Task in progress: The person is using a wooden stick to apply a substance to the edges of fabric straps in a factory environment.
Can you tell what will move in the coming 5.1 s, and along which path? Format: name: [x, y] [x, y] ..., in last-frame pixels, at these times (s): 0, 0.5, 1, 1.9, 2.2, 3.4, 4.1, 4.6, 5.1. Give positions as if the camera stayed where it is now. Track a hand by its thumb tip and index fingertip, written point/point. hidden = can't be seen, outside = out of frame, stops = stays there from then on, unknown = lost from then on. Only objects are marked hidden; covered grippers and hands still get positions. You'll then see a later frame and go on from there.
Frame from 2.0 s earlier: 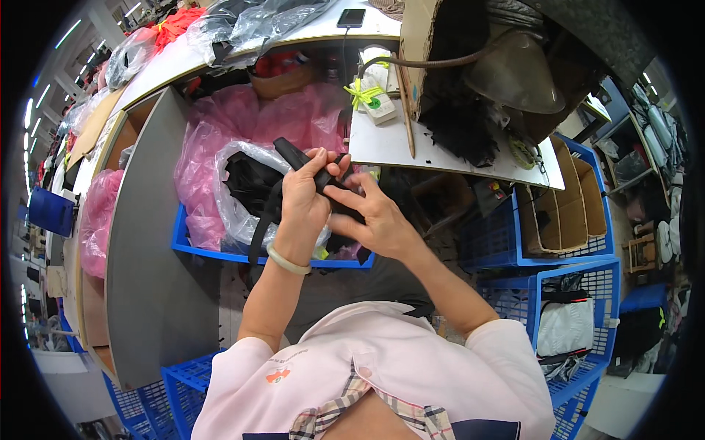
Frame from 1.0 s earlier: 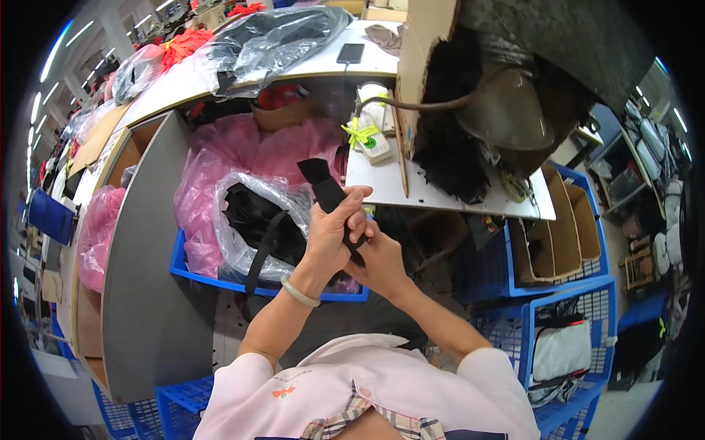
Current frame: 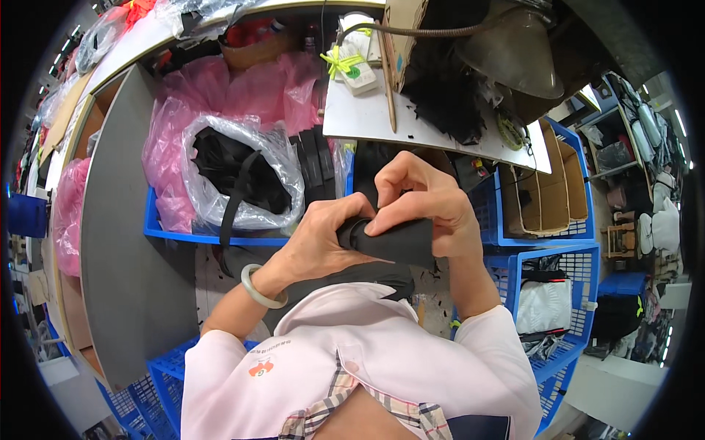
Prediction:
black strap with handle sleeve: [383, 238] [386, 232] [377, 221] [333, 201] [317, 201] [367, 187] stops
left hand: [386, 254]/[373, 223] [373, 247]/[362, 218] [369, 230]/[359, 202] [347, 183]/[367, 193] [327, 208]/[332, 213] [325, 176]/[328, 172] [419, 105]/[418, 97] [426, 138]/[425, 141] [424, 140]/[427, 143]
right hand: [395, 242]/[379, 226] [375, 260]/[380, 219] [376, 230]/[367, 201] [331, 159]/[334, 163] [317, 162]/[321, 167] [417, 143]/[419, 140] [432, 131]/[440, 123] [453, 185]/[472, 169] [449, 182]/[459, 164]

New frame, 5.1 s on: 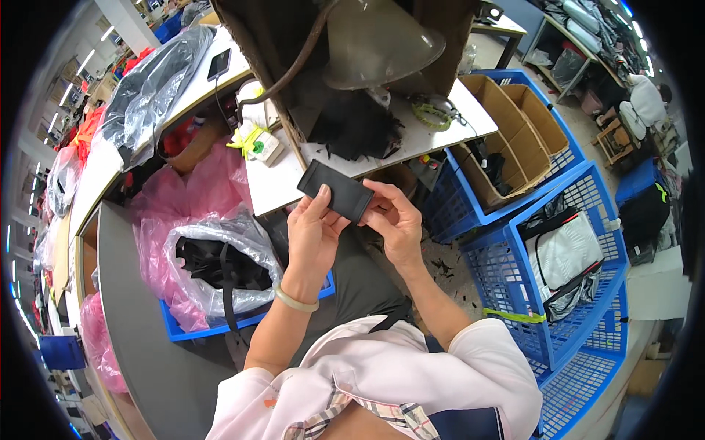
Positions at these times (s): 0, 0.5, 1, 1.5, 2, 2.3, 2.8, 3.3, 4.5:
black handle sleeve: [336, 191] [378, 193] [372, 206] [353, 221] [330, 231] [306, 228] [320, 200] [323, 218] [310, 249]
left hand: [326, 189]/[330, 189] [387, 219]/[376, 188] [368, 213]/[369, 207] [347, 228]/[346, 220] [326, 231]/[328, 229] [307, 229]/[309, 232] [316, 220]/[320, 220] [316, 223]/[324, 220] [285, 227]/[289, 243]
right hand: [365, 216]/[368, 192] [402, 203]/[403, 189] [376, 214]/[376, 209] [361, 225]/[363, 216] [335, 229]/[334, 229] [316, 226]/[316, 231] [332, 226]/[333, 222] [342, 219]/[339, 196] [317, 263]/[285, 214]

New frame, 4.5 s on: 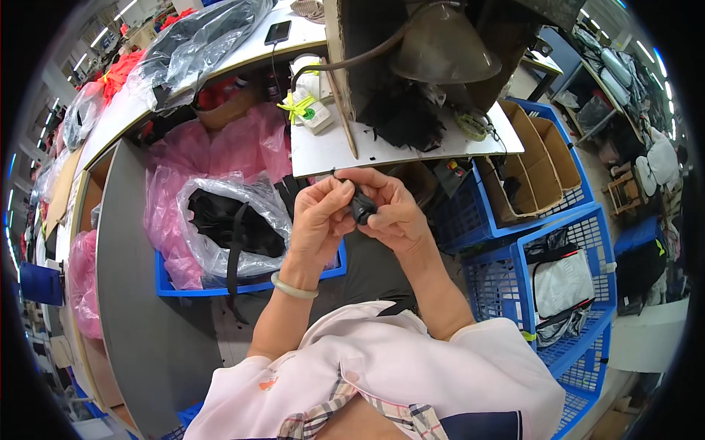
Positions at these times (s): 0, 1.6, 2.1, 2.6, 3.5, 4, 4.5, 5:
black handle sleeve: [360, 205] [330, 183] [312, 205] [287, 189] [288, 187] [284, 190] [285, 174] [263, 147]
left hand: [339, 180]/[338, 197] [308, 183]/[319, 170] [295, 164]/[312, 146] [299, 166]/[309, 165] [294, 163]/[302, 181] [278, 157]/[283, 175] [279, 141]/[284, 159] [247, 125]/[262, 133]
right hand: [367, 218]/[343, 168] [351, 178]/[346, 171] [318, 218]/[314, 227] [297, 203]/[304, 204] [312, 225]/[300, 208] [312, 226]/[303, 209] [290, 185]/[291, 181] [355, 163]/[354, 163]

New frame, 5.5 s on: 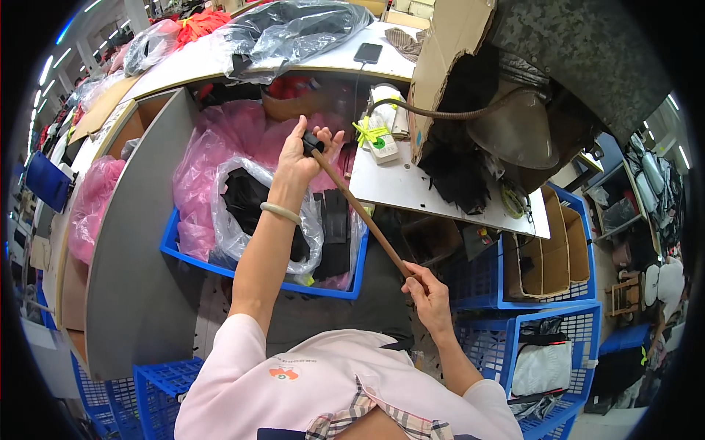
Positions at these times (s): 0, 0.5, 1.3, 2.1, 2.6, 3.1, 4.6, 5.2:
black handle sleeve: [312, 144] [305, 132] [283, 111] [350, 156] [349, 170] [381, 218] [227, 219] [272, 207]
wooden stick: [363, 214] [338, 202] [326, 193] [366, 183] [412, 165] [410, 145] stops
black webbing strap: [256, 242] [256, 242] [256, 242] [256, 242] [256, 242] [256, 242] [267, 233] [310, 229]
left hand: [302, 118]/[314, 132] [319, 118]/[319, 149] [314, 116]/[323, 147] [357, 146]/[390, 153] [355, 169]/[385, 173] [389, 222]/[405, 241] [243, 216]/[247, 214] [304, 214]/[306, 217]
right hand: [411, 281]/[408, 264] [371, 265]/[366, 246] [358, 238]/[352, 219] [388, 249]/[383, 229] [415, 209]/[416, 193] [388, 189]/[386, 193] [265, 219]/[274, 222] [316, 230]/[316, 221]

